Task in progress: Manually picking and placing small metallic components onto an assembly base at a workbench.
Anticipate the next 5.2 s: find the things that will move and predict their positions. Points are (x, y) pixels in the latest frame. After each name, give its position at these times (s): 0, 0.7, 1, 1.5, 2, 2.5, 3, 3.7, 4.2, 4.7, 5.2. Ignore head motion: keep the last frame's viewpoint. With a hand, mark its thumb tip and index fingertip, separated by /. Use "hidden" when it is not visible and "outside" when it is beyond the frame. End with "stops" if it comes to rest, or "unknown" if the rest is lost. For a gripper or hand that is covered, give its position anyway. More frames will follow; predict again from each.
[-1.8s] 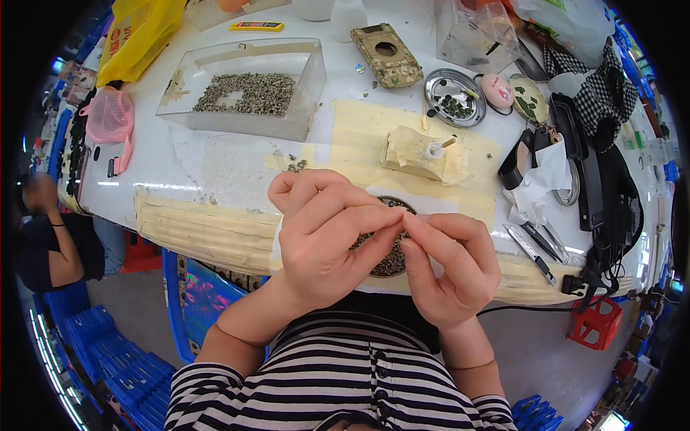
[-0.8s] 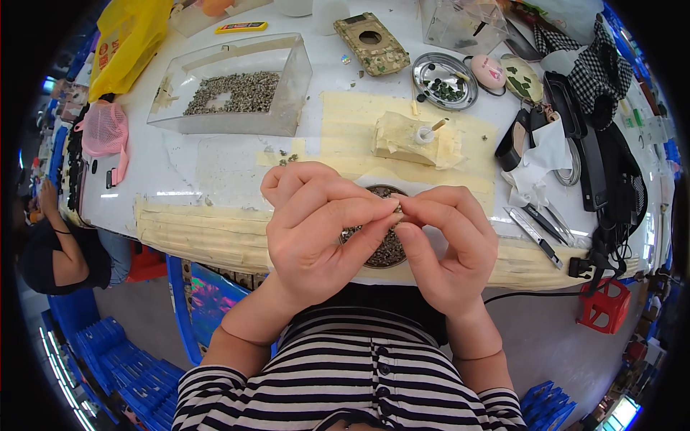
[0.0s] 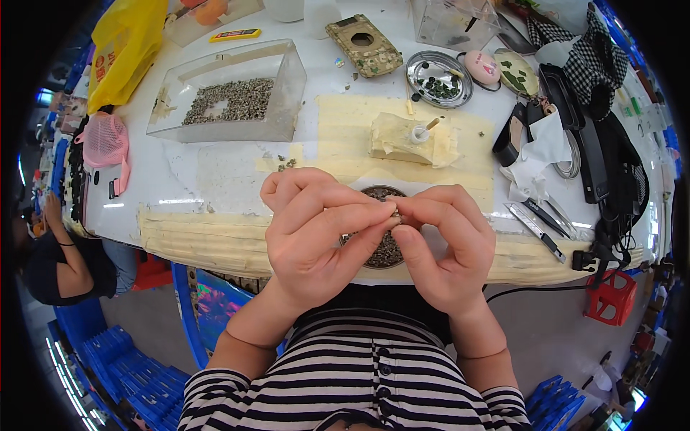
left hand: (381, 221)/(385, 207) (378, 226)/(383, 204) (372, 231)/(381, 212) (377, 226)/(385, 203) (372, 228)/(378, 209) (373, 225)/(380, 210) (370, 222)/(379, 206) (373, 224)/(382, 208) (375, 230)/(386, 209) (382, 227)/(388, 209) (381, 221)/(386, 205)

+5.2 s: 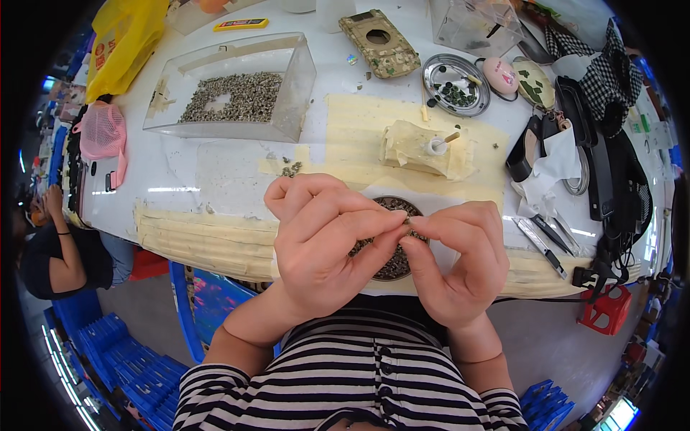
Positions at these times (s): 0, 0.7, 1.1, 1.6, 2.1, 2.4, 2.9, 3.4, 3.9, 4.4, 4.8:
tiny metal track link: (408, 222) (408, 223) (409, 221) (410, 225) (411, 228) (409, 224) (407, 223) (379, 235) (290, 178) hidden hidden
left hand: (389, 231)/(397, 218) (389, 234)/(396, 219) (392, 231)/(396, 217) (388, 236)/(401, 220) (388, 238)/(401, 223) (389, 235)/(400, 221) (388, 235)/(398, 221) (367, 245)/(371, 232) (286, 187)/(281, 181) (275, 165)/(277, 153) (286, 174)/(284, 164)
right hand: (400, 236)/(417, 220) (396, 237)/(415, 221) (402, 239)/(417, 219) (395, 239)/(411, 219) (397, 239)/(416, 224) (400, 238)/(418, 221) (397, 238)/(415, 216) (425, 232)/(435, 227) stops

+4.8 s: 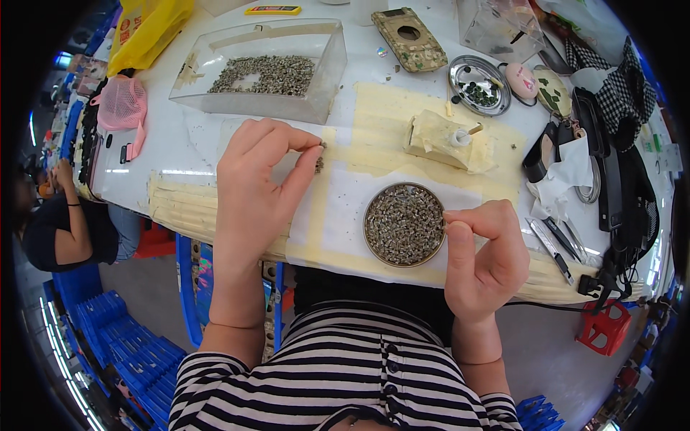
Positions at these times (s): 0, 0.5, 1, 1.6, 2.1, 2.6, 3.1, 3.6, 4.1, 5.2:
tiny metal track link: (322, 145) (433, 208) (434, 213) (432, 216) (424, 223) (417, 222) (419, 222) (418, 223) (416, 218) (435, 216)
left hand: (311, 154)/(311, 143) (417, 213)/(426, 203) (421, 222)/(427, 210) (422, 227)/(426, 208) (414, 231)/(419, 221) (410, 230)/(410, 223) (414, 224)/(420, 211) (411, 232)/(414, 224) (406, 226)/(410, 217) (420, 222)/(434, 206)
right hand: (440, 222)/(450, 217) (426, 222)/(441, 204) (431, 217)/(443, 208) (429, 220)/(442, 210) (424, 227)/(438, 217) (423, 225)/(434, 219) (426, 223)/(439, 218) (425, 225)/(437, 223) (421, 226)/(434, 220) (433, 223)/(439, 209)

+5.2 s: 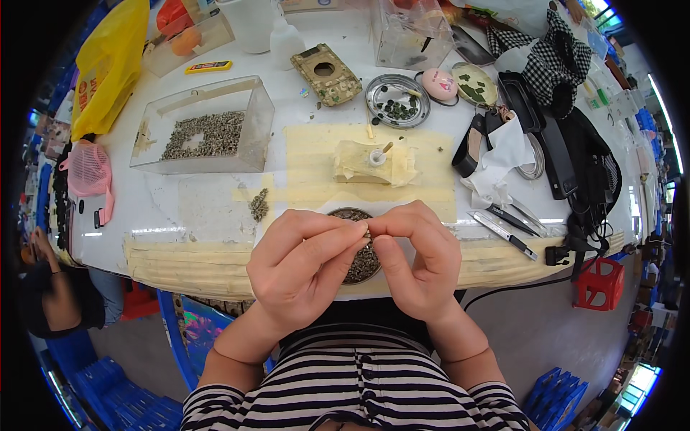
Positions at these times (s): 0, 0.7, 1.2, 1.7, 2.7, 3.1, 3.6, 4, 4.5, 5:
tiny metal track link: (368, 233) (358, 228) (368, 240) (364, 236) (362, 239) (360, 226) (359, 225) (363, 229) (362, 229) (347, 228)
left hand: (357, 240)/(360, 224) (350, 234)/(349, 218) (355, 247)/(365, 229) (352, 241)/(356, 229) (353, 244)/(358, 228) (346, 232)/(350, 217) (348, 231)/(349, 217) (353, 234)/(355, 221) (352, 235)/(354, 223) (338, 236)/(337, 226)
right hand: (370, 239)/(370, 225) (367, 242)/(370, 225) (362, 250)/(365, 236) (368, 244)/(379, 234) (358, 250)/(365, 236) (373, 238)/(377, 228) (367, 238)/(372, 224) (363, 239)/(365, 224) (363, 239)/(373, 226) (368, 237)/(375, 226)

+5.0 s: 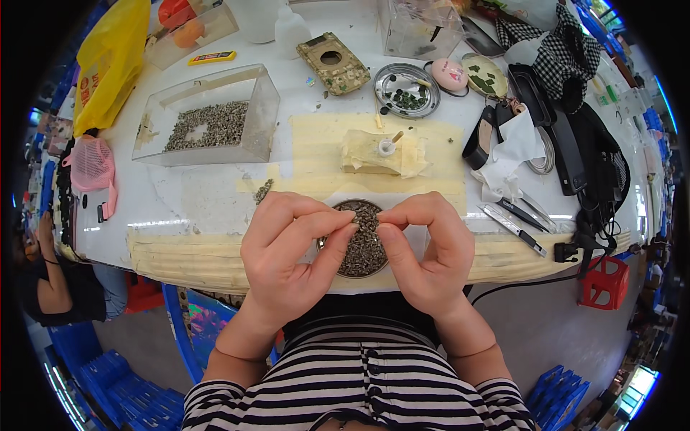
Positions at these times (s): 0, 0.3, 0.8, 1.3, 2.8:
tiny metal track link: (355, 220) (356, 220) (359, 219) (361, 218) (368, 223)
right hand: (376, 229)/(384, 218) (370, 234)/(372, 218) (371, 232)/(373, 215) (373, 231)/(372, 211) (373, 230)/(374, 216)

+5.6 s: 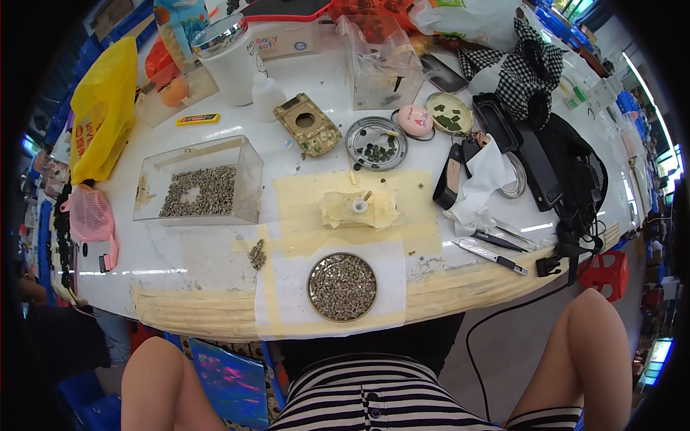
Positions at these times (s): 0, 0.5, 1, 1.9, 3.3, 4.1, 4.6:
silver tweezers: (515, 234) (515, 234) (515, 234) (482, 246) hidden hidden hidden

